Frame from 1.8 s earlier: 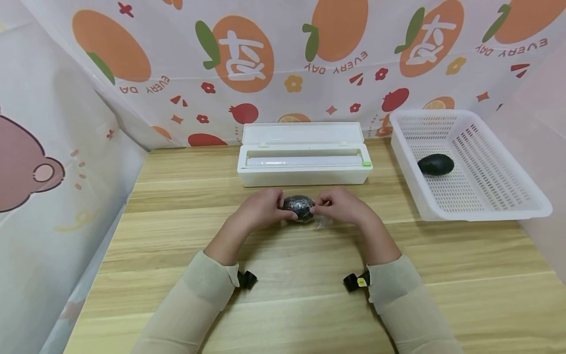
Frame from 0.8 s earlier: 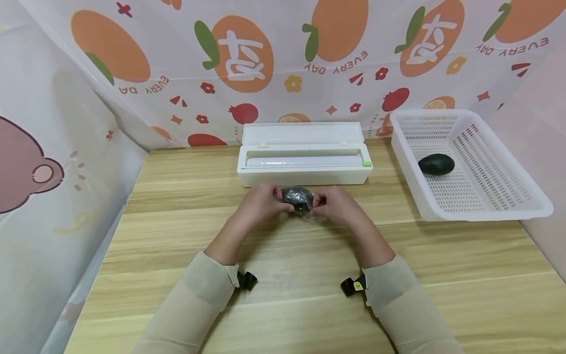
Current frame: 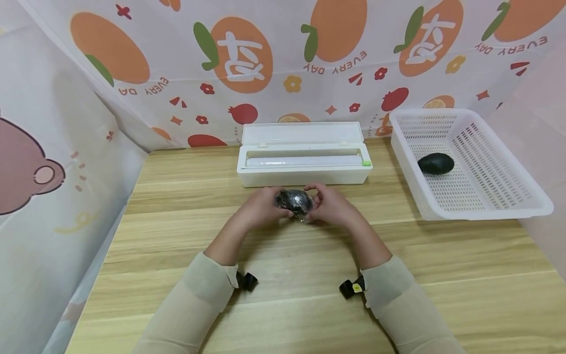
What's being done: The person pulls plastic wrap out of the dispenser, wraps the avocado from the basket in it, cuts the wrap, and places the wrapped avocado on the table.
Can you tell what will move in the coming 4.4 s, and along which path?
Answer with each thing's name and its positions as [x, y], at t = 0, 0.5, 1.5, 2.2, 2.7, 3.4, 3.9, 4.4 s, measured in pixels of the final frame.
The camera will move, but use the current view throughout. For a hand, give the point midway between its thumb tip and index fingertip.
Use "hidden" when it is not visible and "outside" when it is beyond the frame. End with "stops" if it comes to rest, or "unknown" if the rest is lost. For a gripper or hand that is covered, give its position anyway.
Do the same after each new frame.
plastic-wrapped avocado: [294, 202] [293, 194] [305, 205] [313, 206] [307, 208] stops
left hand: [276, 204] [278, 188] [287, 190] [285, 192] [296, 210] [299, 206] stops
right hand: [289, 203] [283, 197] [287, 195] [303, 203] [288, 205] stops

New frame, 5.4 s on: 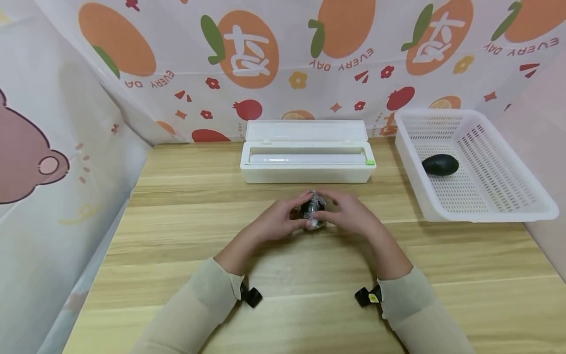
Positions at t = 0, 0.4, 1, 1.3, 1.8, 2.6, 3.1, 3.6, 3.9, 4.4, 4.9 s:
plastic-wrapped avocado: [313, 210] [309, 210] [308, 206] [306, 207] [307, 208] [303, 203] [304, 202] [300, 201] [300, 204] [259, 197] [217, 177]
left hand: [299, 207] [293, 204] [289, 199] [287, 199] [286, 197] [288, 206] [290, 206] [288, 199] [288, 202] [245, 196] [198, 171]
right hand: [298, 202] [298, 200] [297, 201] [296, 205] [298, 207] [297, 202] [295, 203] [295, 198] [294, 199] [297, 197] [305, 191]

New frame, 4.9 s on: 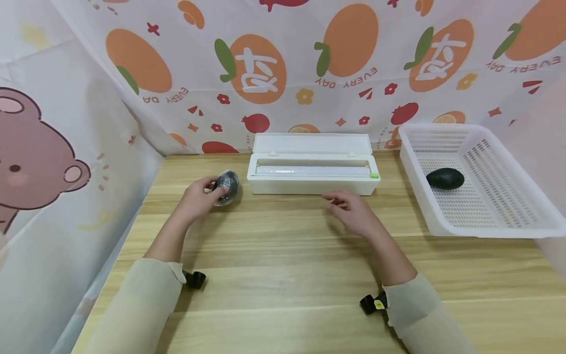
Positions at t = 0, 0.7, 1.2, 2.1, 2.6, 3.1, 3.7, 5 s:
plastic-wrapped avocado: [225, 187] [238, 166] stops
left hand: [208, 181] [221, 158] [219, 157] [215, 155] [237, 156] [254, 169] [245, 162] [243, 157]
right hand: [310, 201] [326, 196] [345, 174] [347, 173] [347, 169] [346, 168] [344, 163] [348, 161]

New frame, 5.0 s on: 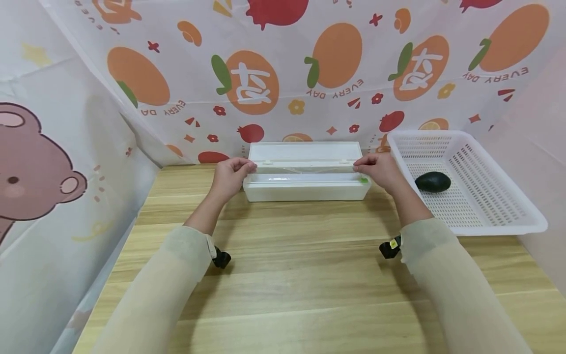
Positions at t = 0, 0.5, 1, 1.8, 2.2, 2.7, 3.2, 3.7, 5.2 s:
clear plastic wrap sheet: [305, 173] [305, 170] [303, 170] [302, 160] [301, 155] [302, 148] [301, 142] [301, 134] hidden
left hand: [239, 164] [237, 161] [233, 154] [228, 142] [227, 135] [225, 123] [222, 109] [218, 95] unknown
right hand: [340, 166] [341, 162] [341, 156] [343, 137] [344, 128] [346, 118] [348, 104] [349, 88] unknown

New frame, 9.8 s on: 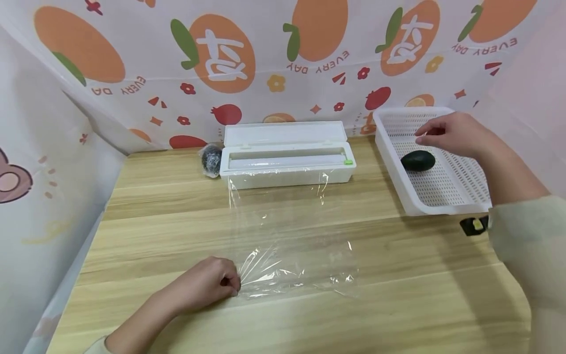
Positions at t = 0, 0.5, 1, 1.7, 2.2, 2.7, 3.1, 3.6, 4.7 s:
dark green avocado: [418, 160] [418, 160] [416, 160] [419, 147] [427, 128] [416, 120] [385, 150] [309, 225] [287, 254]
right hand: [400, 143] [412, 151] [412, 160] [412, 149] [415, 130] [403, 120] [371, 150] [297, 225] [275, 258]

